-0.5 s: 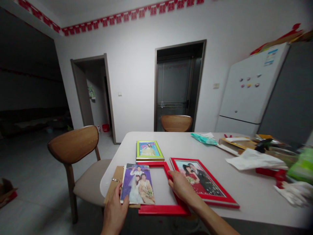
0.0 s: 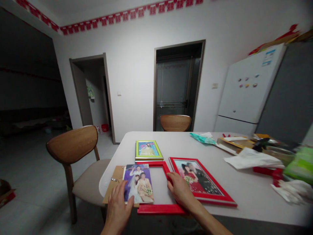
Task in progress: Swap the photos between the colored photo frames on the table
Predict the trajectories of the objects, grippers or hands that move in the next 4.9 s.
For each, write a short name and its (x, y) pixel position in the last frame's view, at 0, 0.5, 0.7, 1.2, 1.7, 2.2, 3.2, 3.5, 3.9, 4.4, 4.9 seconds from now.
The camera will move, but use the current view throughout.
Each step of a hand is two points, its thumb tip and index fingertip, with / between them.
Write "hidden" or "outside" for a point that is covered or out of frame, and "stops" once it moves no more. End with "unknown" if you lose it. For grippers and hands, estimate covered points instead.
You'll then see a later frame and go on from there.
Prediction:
brown backing board of the red frame: (116, 183) (116, 183) (116, 183) (116, 183) (116, 183) (116, 183) (122, 181) (128, 179) (131, 175) (159, 188) (153, 184)
purple wedding photo with beige back: (138, 183) (143, 184) (143, 183) (138, 169) (163, 182) (157, 182) (160, 188) (160, 188) (160, 188) hidden hidden
left hand: (131, 196)/(129, 182) (143, 206)/(149, 186) (143, 205)/(148, 184) (134, 175)/(134, 167) (145, 189)/(141, 176) (160, 219)/(154, 194) (115, 201)/(115, 186) (125, 195)/(125, 181) (140, 196)/(139, 183) (166, 229)/(162, 200) (152, 210)/(151, 202)
right hand: (170, 181)/(166, 176) (162, 182)/(159, 173) (150, 182)/(149, 169) (151, 171)/(150, 167) (170, 172)/(164, 167) (164, 171)/(161, 170) (127, 194)/(126, 182) (142, 187)/(137, 175) (154, 186)/(148, 172) (177, 198)/(169, 189) (158, 193)/(154, 190)

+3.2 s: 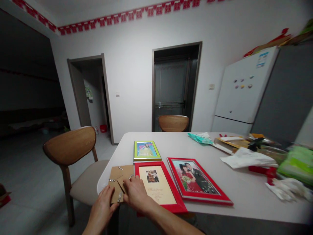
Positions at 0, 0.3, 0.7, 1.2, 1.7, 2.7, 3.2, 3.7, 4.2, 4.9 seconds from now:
red photo frame: (156, 186) (156, 186) (156, 186) (159, 191) (151, 186) stops
brown backing board of the red frame: (119, 183) (127, 181) (131, 177) (158, 189) (150, 185) (146, 183) (150, 184) (148, 186) stops
left hand: (114, 203)/(114, 188) (123, 197)/(124, 183) (138, 197)/(137, 184) (164, 230)/(160, 201) (150, 211)/(150, 203) (147, 215)/(146, 196) (146, 211)/(145, 194) (147, 214)/(146, 193) (147, 215)/(146, 193) (149, 220)/(147, 195)
right hand: (126, 196)/(125, 184) (140, 189)/(135, 176) (152, 187)/(146, 173) (175, 199)/(167, 190) (157, 194)/(153, 191) (154, 202)/(148, 204) (161, 181)/(159, 182) (158, 180)/(154, 178) (140, 182)/(139, 184) (146, 166)/(149, 168)

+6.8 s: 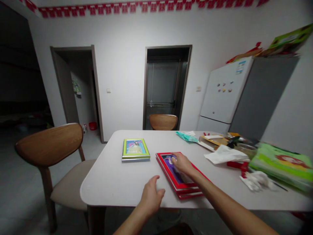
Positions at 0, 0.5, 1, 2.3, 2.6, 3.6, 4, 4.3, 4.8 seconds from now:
lime green photo frame: (135, 148) (135, 148) (132, 163) (139, 185) (139, 186) (140, 186) stops
blue photo of a woman in a yellow dress: (135, 148) (135, 147) (132, 162) hidden hidden hidden hidden hidden hidden
left hand: (162, 190)/(159, 176) (132, 179)/(130, 169) (138, 181)/(141, 177) (124, 201)/(120, 187) (129, 205)/(127, 187) (123, 198)/(122, 182) stops
right hand: (173, 159)/(169, 154) (142, 163)/(139, 157) (148, 169)/(151, 163) (141, 185)/(135, 184) unknown

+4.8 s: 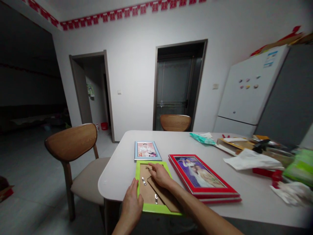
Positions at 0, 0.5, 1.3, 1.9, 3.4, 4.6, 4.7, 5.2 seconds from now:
lime green photo frame: (156, 185) (155, 184) (160, 193) (158, 185) stops
brown backing board of the green frame: (155, 184) (154, 183) (150, 177) (119, 181) (113, 180) stops
blue photo of a woman in a yellow dress: hidden hidden hidden (157, 184) (135, 185) (140, 183) stops
left hand: (138, 196)/(137, 180) (139, 196)/(138, 181) (139, 180)/(138, 170) (108, 182)/(109, 173) (123, 196)/(122, 183) (130, 201)/(140, 189) (130, 202)/(140, 190) (125, 202)/(137, 189)
right hand: (152, 171)/(148, 167) (156, 197)/(154, 197) (155, 181)/(151, 172) (170, 182)/(168, 171) (171, 181)/(167, 176) (169, 184)/(167, 174) (169, 184)/(167, 174) (173, 185)/(170, 174)

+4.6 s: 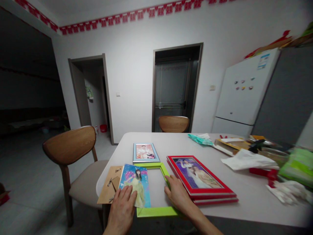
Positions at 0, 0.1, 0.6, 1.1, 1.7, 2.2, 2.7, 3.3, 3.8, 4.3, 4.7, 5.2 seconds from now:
brown backing board of the green frame: (111, 184) (111, 184) (111, 184) (111, 184) (111, 184) (111, 184) (111, 184) (115, 182) (134, 182) (150, 186) (150, 184) (151, 184)
blue photo of a woman in a yellow dress: (135, 185) (135, 186) (133, 186) (121, 170) (146, 177) (153, 184) (151, 186) (149, 179) (149, 179) hidden hidden hidden
left hand: (129, 205)/(138, 192) (129, 205)/(138, 193) (124, 205)/(135, 192) (117, 179)/(120, 173) (145, 184)/(141, 175) (148, 211)/(145, 191) (146, 214)/(146, 198) (106, 201)/(108, 189) (135, 200)/(137, 192) (151, 211)/(151, 203) (148, 213)/(148, 196) (148, 214)/(146, 196)
right hand: (167, 186)/(165, 176) (167, 186)/(166, 176) (172, 187)/(168, 176) (163, 184)/(159, 174) (161, 169)/(160, 165) (161, 173)/(157, 170) (160, 172)/(159, 169) (116, 202)/(120, 187) (153, 192)/(147, 187) (162, 197)/(156, 191) (156, 206)/(151, 205) (161, 181)/(159, 179)

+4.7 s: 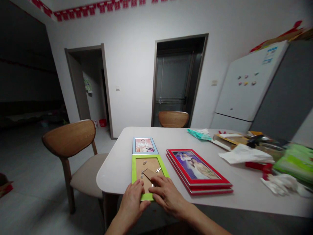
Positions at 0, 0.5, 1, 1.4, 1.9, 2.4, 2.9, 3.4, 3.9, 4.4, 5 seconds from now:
lime green photo frame: (150, 176) (150, 176) (150, 177) (150, 177) (150, 179) (150, 181) (151, 181) (164, 160) (196, 162) stops
blue photo of a woman in a yellow dress: hidden hidden hidden hidden hidden hidden hidden (169, 156) (196, 161) stops
light blue photo frame with pink photo: (145, 146) (145, 146) (145, 146) (145, 146) (145, 146) (145, 146) (145, 146) (145, 146) (145, 146) (145, 146) (150, 165)
left hand: (146, 202)/(146, 187) (146, 203)/(144, 187) (145, 204)/(143, 185) (144, 205)/(142, 185) (144, 206)/(142, 186) (145, 213)/(143, 189) (149, 212)/(152, 191) (168, 172)/(158, 162) (191, 180)/(186, 166) (150, 175)/(149, 166) (156, 198)/(154, 175)
right hand: (154, 195)/(149, 195) (159, 173)/(157, 171) (158, 173)/(155, 172) (142, 179)/(140, 179) (143, 174)/(140, 170) (145, 162)/(146, 163) (160, 156)/(157, 156) (172, 164)/(168, 157) (208, 158)/(203, 154) (152, 155)/(152, 151) (160, 186)/(150, 178)

